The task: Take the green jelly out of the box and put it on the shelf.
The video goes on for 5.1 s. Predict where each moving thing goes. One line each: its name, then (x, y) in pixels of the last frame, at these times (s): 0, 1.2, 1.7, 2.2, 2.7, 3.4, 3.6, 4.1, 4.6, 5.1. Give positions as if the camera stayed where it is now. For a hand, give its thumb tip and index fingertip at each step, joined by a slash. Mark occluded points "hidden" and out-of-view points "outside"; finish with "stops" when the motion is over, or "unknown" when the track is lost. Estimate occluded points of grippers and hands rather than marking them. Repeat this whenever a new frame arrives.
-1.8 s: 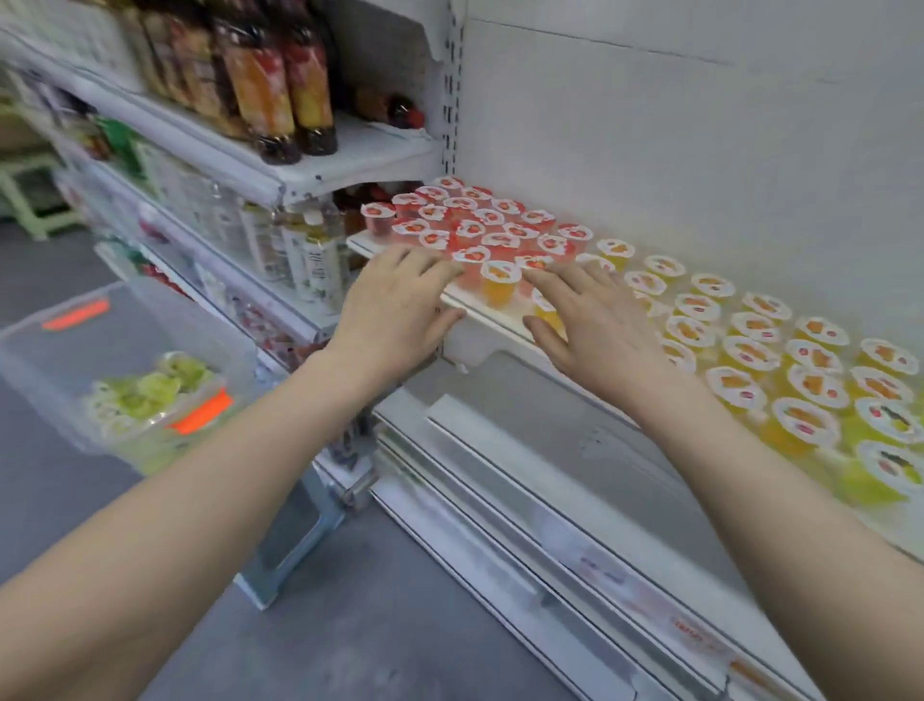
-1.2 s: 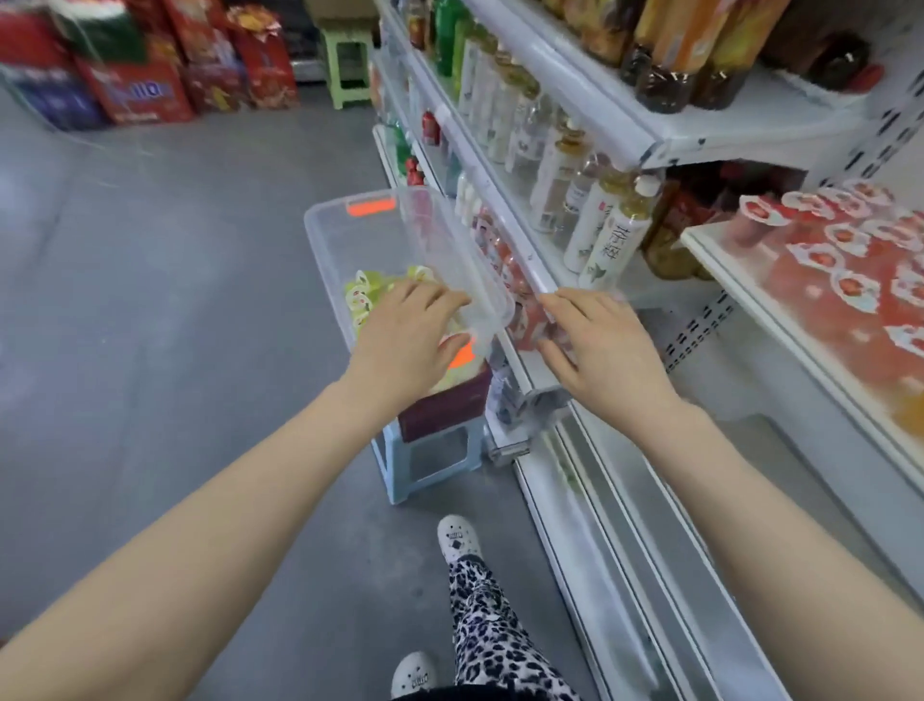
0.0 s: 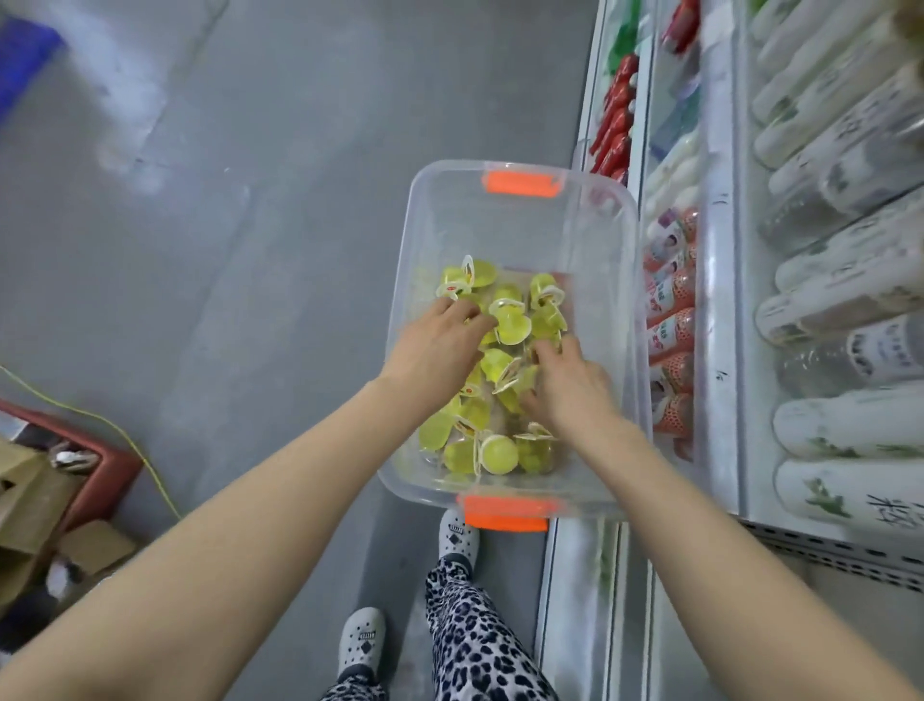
green jelly cup: hidden (589, 460) outside hidden hidden hidden hidden hidden hidden hidden
green jelly cup: hidden (507, 378) outside hidden hidden hidden hidden hidden hidden hidden
left hand: (474, 351)/(488, 319) (511, 408)/(507, 347) outside unknown
right hand: (524, 391)/(536, 352) (567, 459)/(595, 412) outside unknown

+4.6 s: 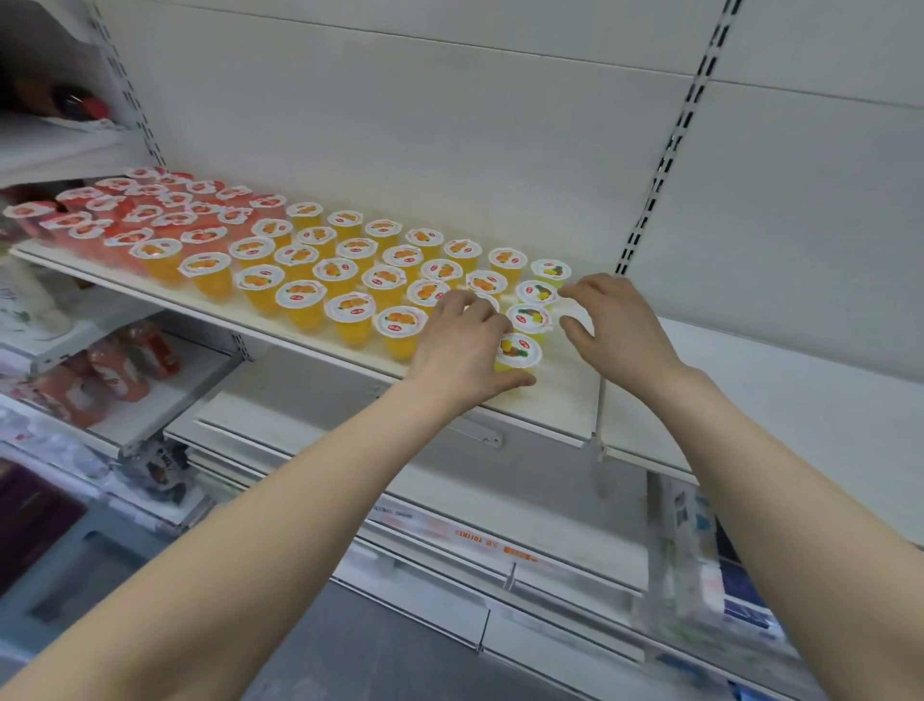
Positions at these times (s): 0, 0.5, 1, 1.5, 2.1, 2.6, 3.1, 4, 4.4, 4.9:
left hand: (536, 377)/(503, 326) (384, 294)/(375, 272) (21, 331)/(15, 308) outside outside outside outside outside outside outside
right hand: (568, 320)/(563, 295) (461, 290)/(462, 260) (129, 320)/(146, 292) outside outside outside outside outside outside outside

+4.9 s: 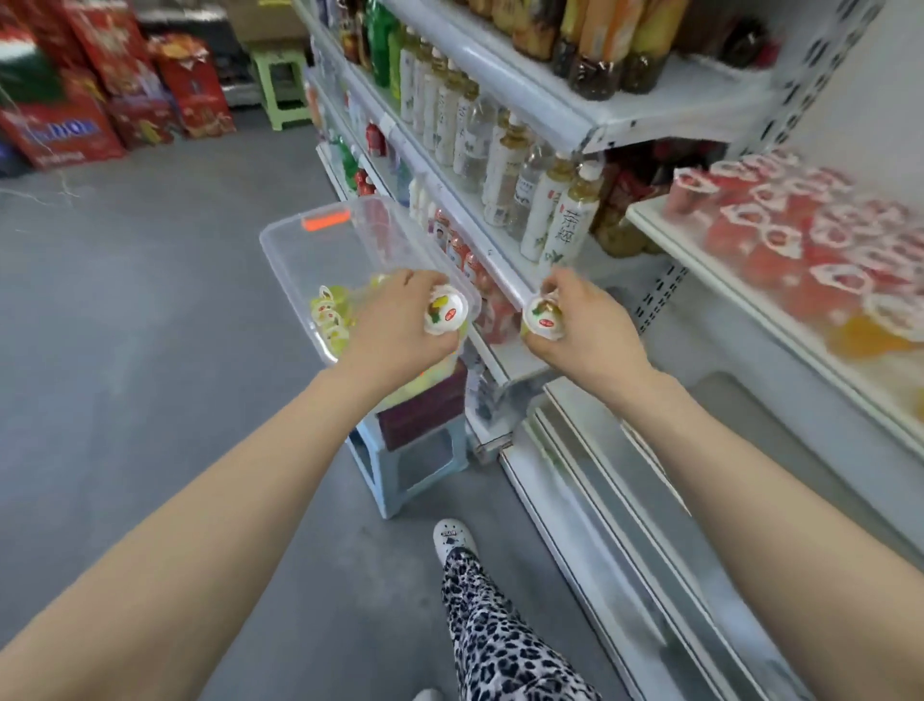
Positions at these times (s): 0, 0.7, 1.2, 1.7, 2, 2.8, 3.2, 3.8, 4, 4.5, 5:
green jelly cup: (543, 318) outside hidden outside outside outside outside outside hidden hidden hidden
green jelly cup: (443, 309) outside hidden hidden hidden hidden hidden hidden hidden hidden hidden
left hand: (456, 333)/(446, 283) outside outside outside outside outside outside outside outside (406, 316)/(407, 276) (327, 267)/(332, 249)
right hand: (528, 333)/(549, 298) outside unknown

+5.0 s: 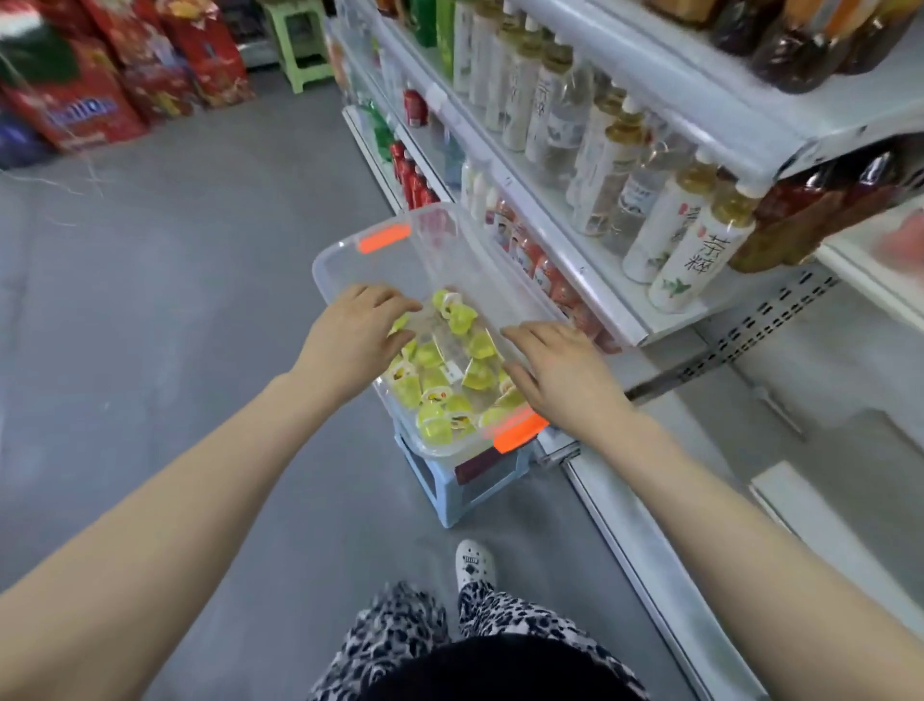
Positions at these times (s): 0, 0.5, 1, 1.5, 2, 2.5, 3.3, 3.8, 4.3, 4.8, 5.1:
green jelly cup: hidden (465, 357) (467, 365) (471, 375) (490, 350) (492, 324) (753, 491) hidden hidden hidden hidden
green jelly cup: hidden hidden hidden hidden (457, 348) (467, 315) (648, 395) outside hidden hidden hidden
left hand: (408, 336)/(411, 309) (425, 297)/(439, 282) (467, 329)/(496, 320) (470, 349)/(485, 336) (455, 332)/(483, 348) (456, 330)/(484, 311) (618, 431)/(682, 395) outside unknown
right hand: (508, 364)/(509, 339) (474, 372)/(482, 348) (475, 385)/(486, 354) (478, 391)/(486, 362) (476, 361)/(506, 343) (480, 330)/(507, 321) (707, 479)/(775, 497) unknown

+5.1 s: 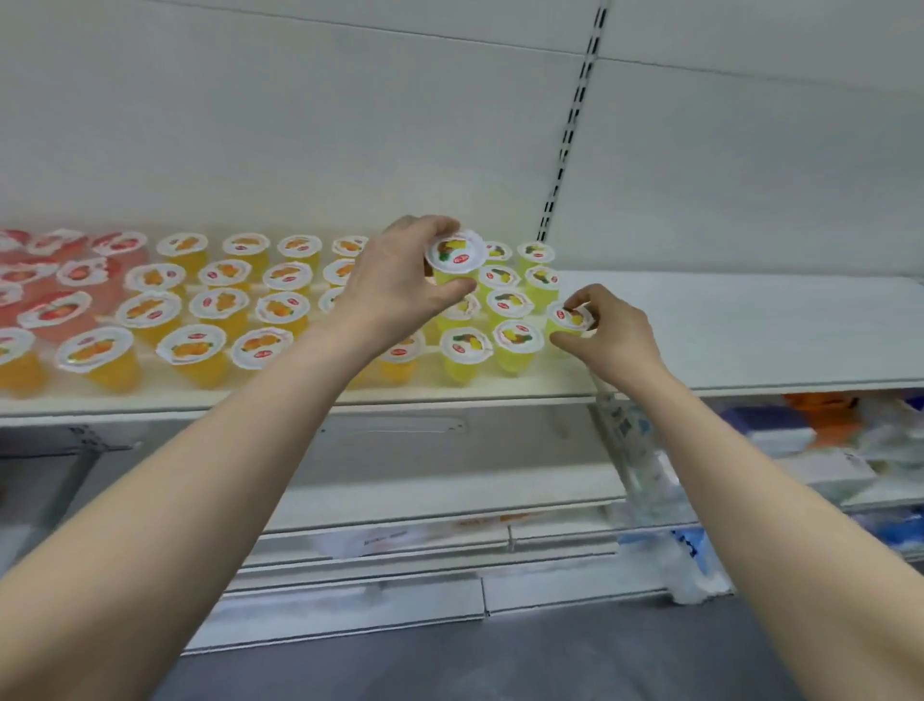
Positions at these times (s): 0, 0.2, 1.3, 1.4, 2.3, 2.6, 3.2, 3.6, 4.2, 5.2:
green jelly cup: (456, 256) (474, 252) (566, 344) (566, 344) hidden hidden hidden hidden hidden hidden
left hand: (473, 285)/(454, 228) (497, 279)/(470, 227) (589, 367)/(551, 322) (592, 366)/(548, 322) (296, 364)/(246, 341) outside outside outside outside outside
right hand: (554, 336)/(568, 313) (552, 329)/(562, 305) (606, 308)/(575, 288) (609, 296)/(579, 276) (379, 323)/(358, 288) (76, 463)/(52, 410) outside outside outside outside

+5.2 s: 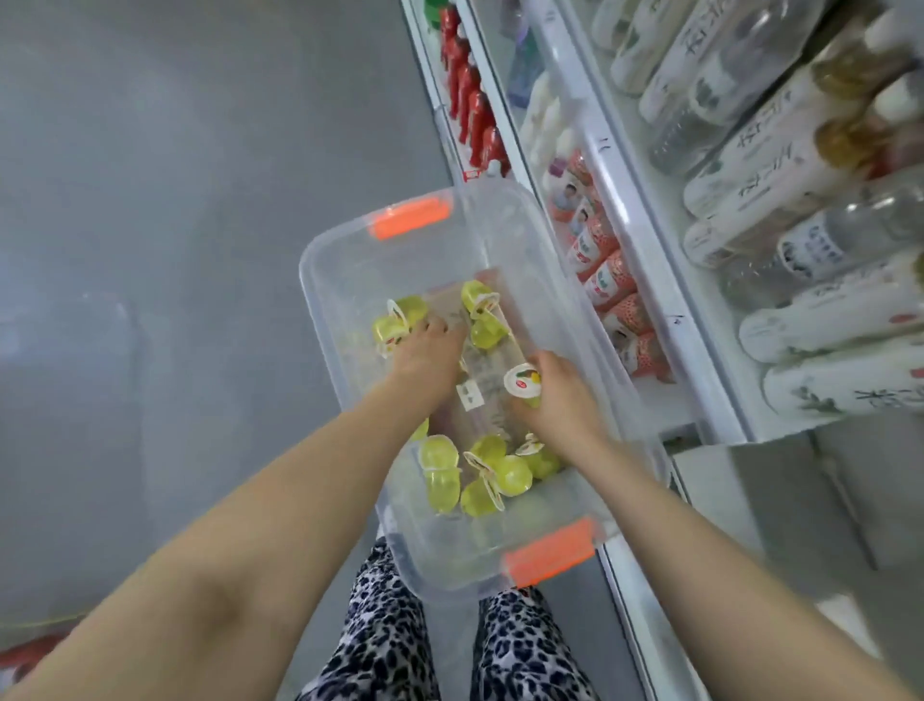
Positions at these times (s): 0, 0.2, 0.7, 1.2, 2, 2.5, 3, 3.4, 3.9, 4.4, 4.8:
green jelly cup: (524, 382) (527, 388) (560, 418) outside hidden hidden hidden hidden hidden hidden hidden
green jelly cup: hidden hidden (496, 360) (733, 579) hidden hidden hidden hidden hidden hidden hidden
left hand: (453, 369)/(457, 331) (459, 364)/(458, 341) (495, 391)/(492, 355) (701, 627)/(762, 561) unknown
right hand: (512, 401)/(528, 366) (515, 404)/(535, 372) (536, 426)/(572, 390) outside unknown

